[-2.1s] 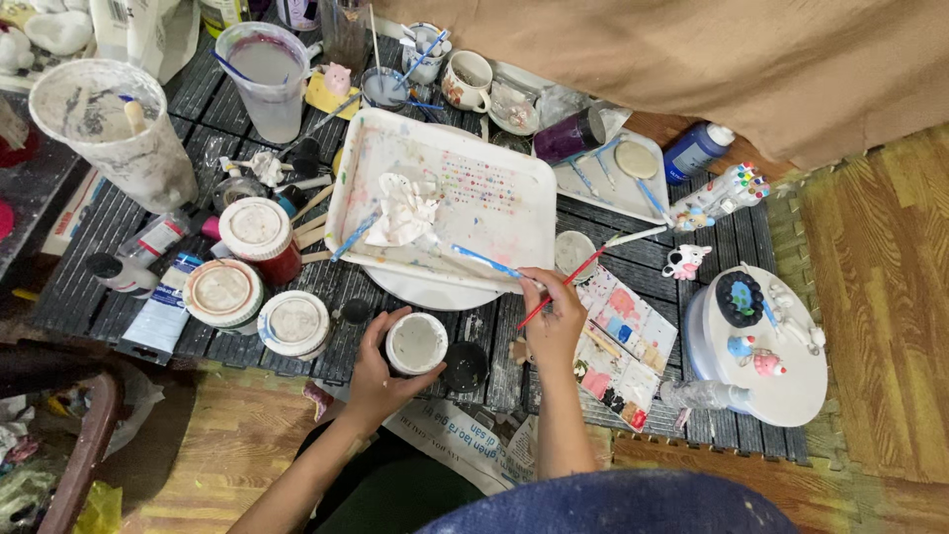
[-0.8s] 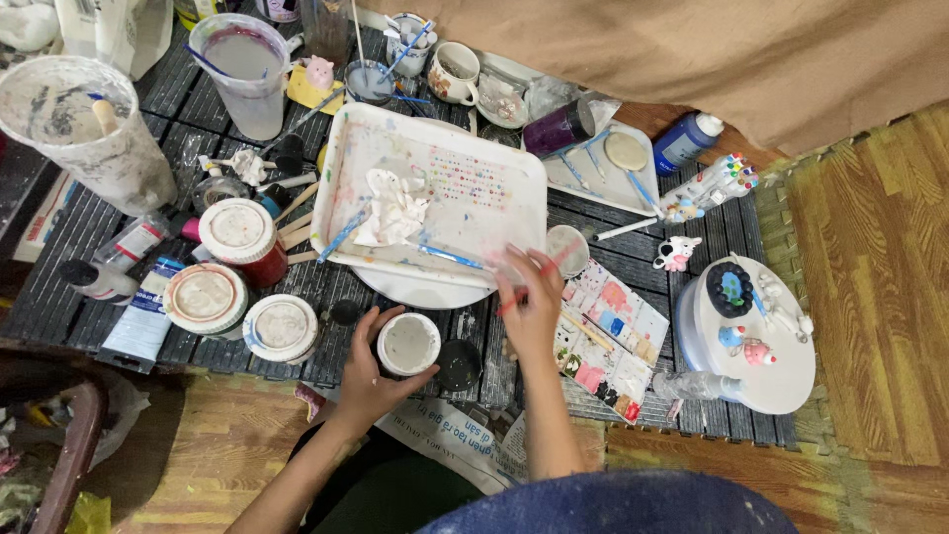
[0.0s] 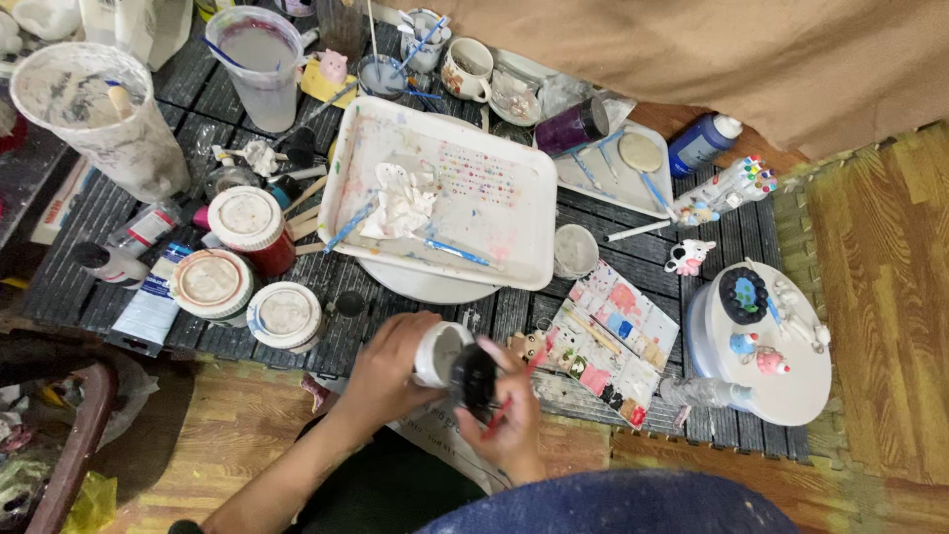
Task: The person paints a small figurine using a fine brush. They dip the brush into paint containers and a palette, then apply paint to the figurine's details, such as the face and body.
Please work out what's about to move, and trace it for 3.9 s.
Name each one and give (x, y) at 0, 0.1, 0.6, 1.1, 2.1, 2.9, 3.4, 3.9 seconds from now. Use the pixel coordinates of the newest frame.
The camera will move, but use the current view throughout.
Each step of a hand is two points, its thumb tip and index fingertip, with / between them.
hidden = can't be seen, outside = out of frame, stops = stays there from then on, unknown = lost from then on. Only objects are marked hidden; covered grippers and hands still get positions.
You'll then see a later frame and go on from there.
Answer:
fine red paintbrush: (522, 378) (519, 375) (517, 351) (514, 347) (468, 349) (522, 396) (642, 484) (625, 455)
white paint jar: (437, 356) (440, 362) (444, 373) (445, 355) (421, 374) (406, 379) (373, 336) (373, 336)
black jar lid: (474, 381) (471, 374) (474, 368) (471, 350) (443, 376) (417, 377) (356, 329) (356, 329)
left hand: (444, 386)/(433, 321) (450, 390)/(439, 322) (458, 412)/(464, 336) (454, 384)/(457, 307) (438, 405)/(409, 313) (428, 387)/(416, 338) (474, 430)/(487, 421) (511, 421)/(506, 407)
right hand: (463, 402)/(500, 395) (457, 396)/(495, 387) (466, 399)/(503, 372) (442, 376)/(486, 349) (412, 390)/(450, 360) (439, 423)/(486, 398) (640, 461)/(635, 452) (608, 433)/(605, 428)

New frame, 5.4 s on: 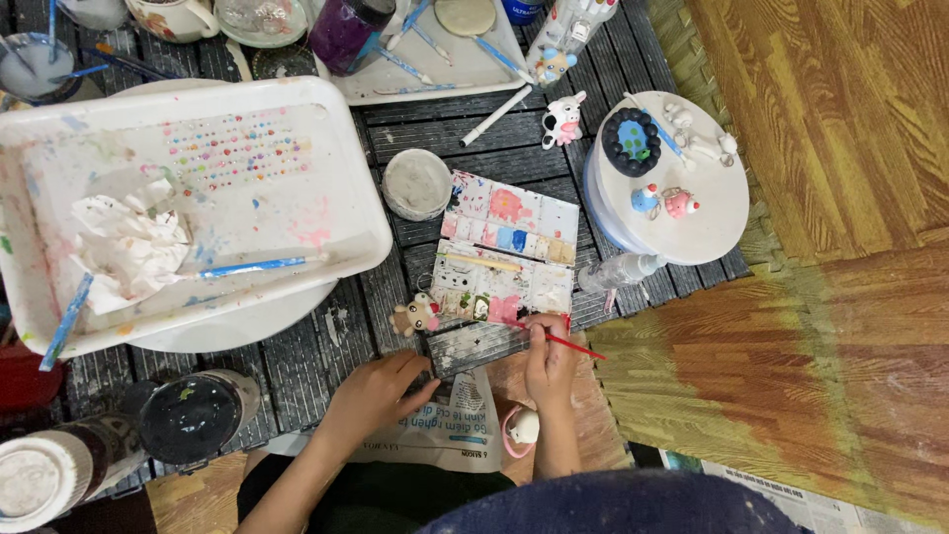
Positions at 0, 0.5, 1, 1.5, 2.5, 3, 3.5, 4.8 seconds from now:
fine red paintbrush: (556, 338) (551, 333) (550, 326) (555, 326) (554, 318) stops
right hand: (534, 328)/(526, 325) (530, 323)/(525, 319) (530, 316)/(523, 316) (533, 314)/(525, 314) stops

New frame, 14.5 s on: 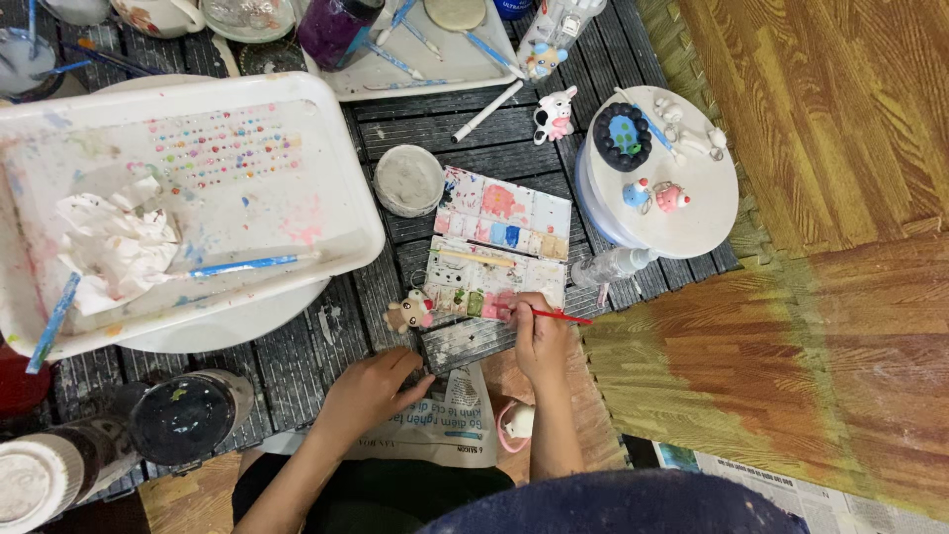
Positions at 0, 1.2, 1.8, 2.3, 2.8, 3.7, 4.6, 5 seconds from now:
fine red paintbrush: (544, 313) (546, 323) (538, 314) (550, 307) (552, 313) (545, 317) (544, 344) (543, 356)
right hand: (526, 301)/(516, 302) (525, 311)/(517, 310) (517, 306)/(510, 309) (527, 299)/(517, 300) (521, 304)/(512, 307) (521, 306)/(514, 306) (518, 334)/(524, 330) (519, 342)/(523, 339)

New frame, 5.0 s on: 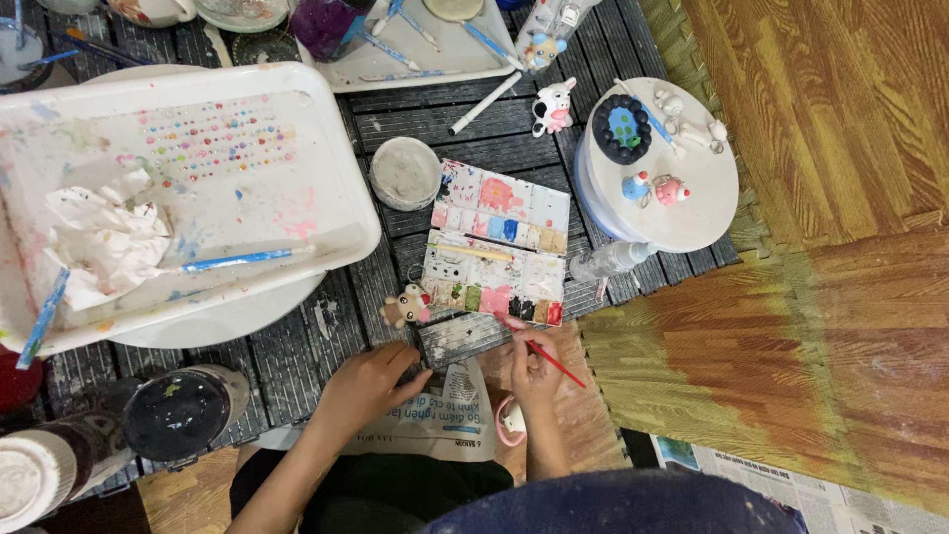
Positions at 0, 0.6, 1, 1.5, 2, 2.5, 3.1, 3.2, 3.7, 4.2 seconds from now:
fine red paintbrush: (541, 352) (541, 337) (545, 343) (552, 341) (550, 348) (565, 344) (544, 332) (548, 334) (566, 326) (512, 309)
left hand: (425, 376)/(410, 358) (426, 376)/(410, 359) (427, 376)/(410, 358) (427, 378)/(411, 359) (426, 377)/(410, 358) (425, 376)/(409, 359) (425, 376)/(409, 358) (426, 376)/(409, 358) (415, 370)/(402, 353) (396, 329)/(376, 296)
right hand: (517, 338)/(521, 335) (515, 332)/(519, 325) (520, 335)/(524, 330) (525, 329)/(536, 328) (525, 336)/(530, 336) (540, 332)/(547, 331) (521, 322)/(521, 319) (520, 322)/(521, 319) (548, 316)/(545, 312) (484, 300)/(481, 300)

